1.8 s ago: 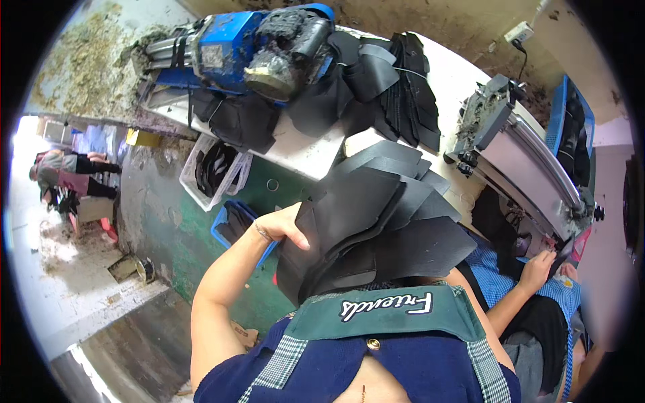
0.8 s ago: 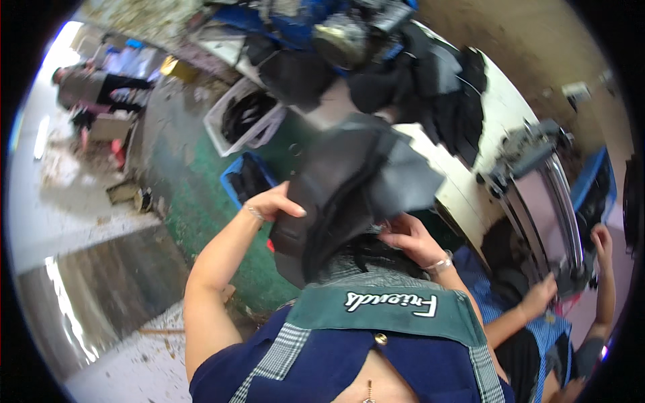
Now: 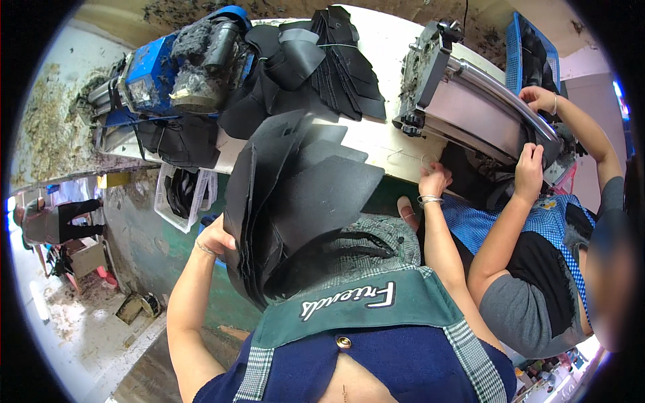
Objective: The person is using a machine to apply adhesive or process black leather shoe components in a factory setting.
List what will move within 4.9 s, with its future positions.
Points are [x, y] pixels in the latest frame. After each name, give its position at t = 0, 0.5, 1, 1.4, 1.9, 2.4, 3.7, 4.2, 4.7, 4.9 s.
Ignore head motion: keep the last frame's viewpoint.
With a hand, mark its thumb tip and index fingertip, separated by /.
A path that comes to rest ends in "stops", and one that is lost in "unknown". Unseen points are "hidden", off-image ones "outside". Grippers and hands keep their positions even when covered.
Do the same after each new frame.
large stack of black leather panels: [292, 201] [336, 214] [337, 246] [332, 238] [312, 258] [233, 241] [177, 190] stops
bundle of curved black leather pieces: [270, 73] [270, 73] [270, 73] [270, 73] [270, 73] [270, 73] [270, 73] [262, 78] [272, 97] [287, 111]
white rubber band: [428, 164] [400, 186] [351, 222] [291, 264] [274, 257] [171, 291] hidden hidden hidden hidden
left hand: [234, 249]/[255, 207] [273, 252]/[296, 211] [289, 290]/[294, 251] [285, 305]/[285, 267] [274, 303]/[270, 277] [199, 277]/[201, 261] [170, 196]/[187, 190] [217, 229]/[228, 190] [290, 97]/[280, 106] [297, 115]/[288, 106]
right hand: [423, 169]/[428, 161] [514, 177]/[521, 170] [396, 132]/[363, 138] [358, 294]/[349, 270] [315, 266]/[326, 252] [211, 317]/[179, 304] [186, 192]/[199, 196] [247, 113]/[281, 93] [291, 135]/[291, 114] [311, 141]/[314, 125]

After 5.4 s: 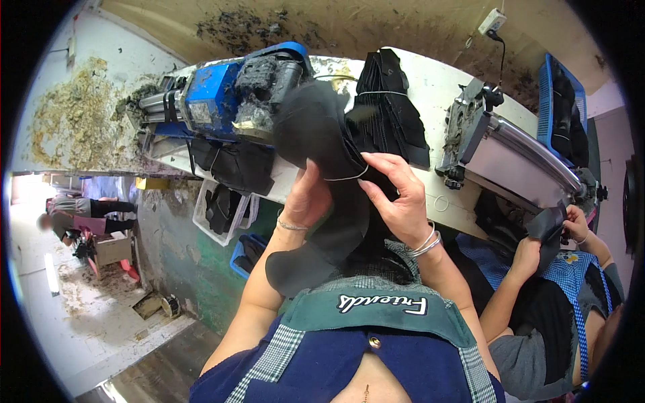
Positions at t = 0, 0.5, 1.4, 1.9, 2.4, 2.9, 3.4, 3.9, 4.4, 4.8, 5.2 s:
bundle of curved black leather pieces: [328, 171] [304, 187] [313, 231] [285, 197] [322, 160] [392, 229] [445, 229] [424, 199] [415, 197] [425, 197] [426, 198]
white rubber band: [348, 176] [335, 176] [310, 175] [405, 146] [404, 185] [404, 185] hidden hidden hidden hidden hidden
black adjustment knob: [492, 98] [492, 98] [492, 98] [492, 98] [492, 98] [492, 98] [492, 98] [492, 98] [492, 98] [488, 72] [488, 65]
left hand: [323, 167]/[336, 148] [305, 189]/[303, 172] [316, 240]/[325, 208] [285, 217]/[290, 191] [288, 161]/[299, 144] [371, 243]/[387, 221] [414, 243]/[443, 185] [383, 161]/[397, 150] [488, 101]/[504, 79] [493, 83]/[491, 72] [497, 78]/[488, 67]
right hand: [364, 185]/[367, 160] [343, 204]/[353, 203] [298, 177]/[317, 180] [392, 141]/[402, 145] [336, 238]/[340, 234] [379, 252]/[406, 233] [440, 233]/[456, 224] [434, 205]/[449, 205] [410, 190]/[424, 182] [406, 183]/[415, 181] [405, 182]/[415, 182]

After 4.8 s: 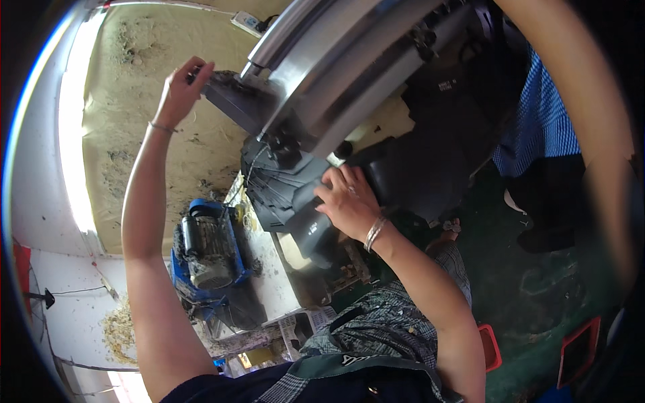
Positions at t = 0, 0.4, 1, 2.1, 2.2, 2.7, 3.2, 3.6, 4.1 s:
bundle of curved black leather pieces: [373, 191] [376, 191] [350, 195] [312, 157] stops
black adjustment knob: [195, 74] [198, 70] [209, 87] stops
curved black leather piece: hidden hidden hidden [332, 51] [350, 64] [348, 15] outside [260, 9] [316, 16]
left hand: [209, 66]/[204, 67] [206, 61]/[205, 67] [307, 160]/[318, 162] [219, 49]/[230, 52] [271, 8]/[272, 14] [304, 7]/[309, 14] outside outside [302, 33]/[317, 31]
right hand: [321, 209]/[324, 197] [322, 208]/[327, 197] [347, 227]/[344, 217] [349, 30]/[355, 39] [372, 42]/[379, 51] [332, 30]/[318, 5] [341, 73]/[342, 76] [362, 188]/[372, 176] [337, 74]/[340, 75]

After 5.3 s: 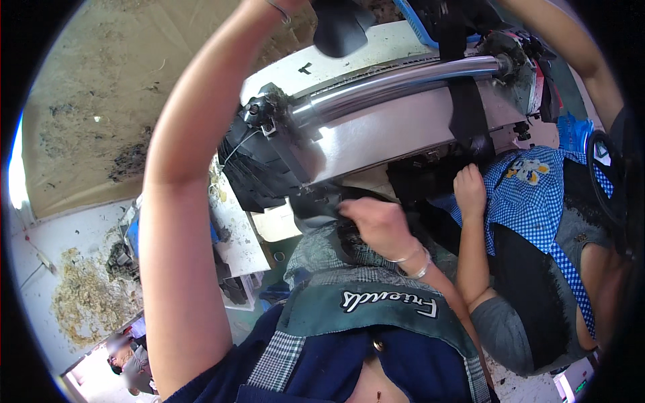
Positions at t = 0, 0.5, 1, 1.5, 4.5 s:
curved black leather piece: [328, 205] [384, 127] [359, 54] hidden hidden
left hand: outside [372, 81]/[363, 63] outside outside outside
right hand: [351, 215]/[346, 210] [367, 194]/[376, 181] [333, 199]/[330, 189] [356, 224]/[345, 212] [463, 83]/[462, 77]

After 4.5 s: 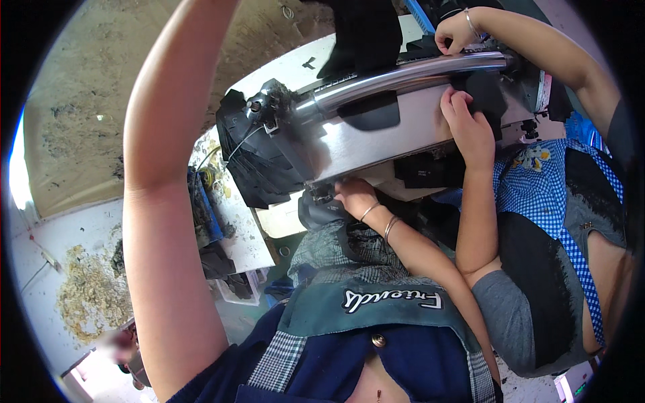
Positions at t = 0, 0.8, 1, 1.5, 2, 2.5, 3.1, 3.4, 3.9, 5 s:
bundle of curved black leather pieces: [338, 207] [338, 207] [338, 207] [338, 207] [338, 207] [338, 207] [338, 207] [338, 207] [338, 207] [328, 195]
curved black leather piece: hidden [389, 127] [389, 114] [330, 30] [346, 55] hidden hidden hidden hidden hidden
curved black leather piece: hidden hidden hidden hidden hidden [386, 129] [331, 32] hidden hidden hidden
curved black leather piece: hidden hidden hidden hidden hidden hidden hidden [359, 148] [381, 111] [238, 150]
left hand: outside [377, 74]/[357, 76] [367, 61]/[358, 49] outside [337, 55]/[349, 58] [372, 71]/[359, 76] outside [333, 31]/[339, 31] [366, 63]/[359, 47] [255, 191]/[255, 175]
right hand: [449, 69]/[448, 63] [399, 111]/[410, 104] [366, 188]/[379, 183] [345, 198]/[342, 194] [338, 205]/[335, 200] [390, 108]/[408, 99] [349, 189]/[352, 187] [372, 158]/[376, 153] [368, 177]/[372, 167] [348, 195]/[340, 174]

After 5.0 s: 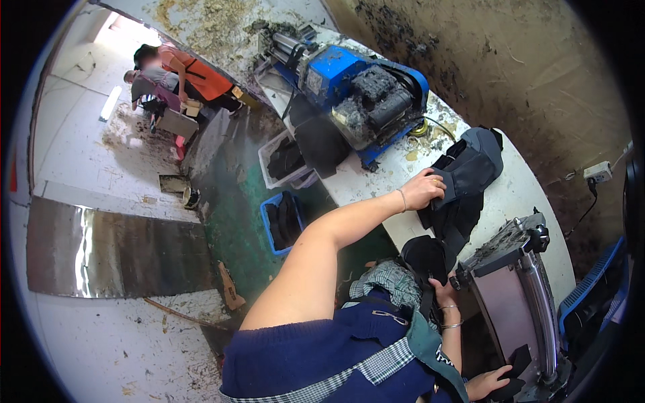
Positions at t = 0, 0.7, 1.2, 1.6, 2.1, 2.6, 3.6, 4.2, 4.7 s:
bundle of curved black leather pieces: [428, 262] [433, 283] [432, 264] [426, 274] stops
curved black leather piece: hidden hidden hidden hidden [486, 338] [515, 324] [581, 226] hidden hidden
curved black leather piece: hidden hidden hidden hidden hidden hidden [445, 284] [511, 317] [579, 276]
left hand: [431, 197]/[448, 197] [420, 263]/[430, 256] [431, 251]/[446, 240] [481, 217]/[491, 213] [543, 315]/[541, 290] [548, 305]/[550, 284] [571, 252]/[569, 262] [542, 299]/[543, 282] unknown
right hand: [432, 282]/[449, 270] [429, 303]/[445, 289] [430, 277]/[451, 266] [442, 271]/[444, 266] [482, 341]/[483, 342] [502, 338]/[515, 344] [437, 313]/[446, 315] [501, 329]/[515, 339] [428, 269]/[438, 267]

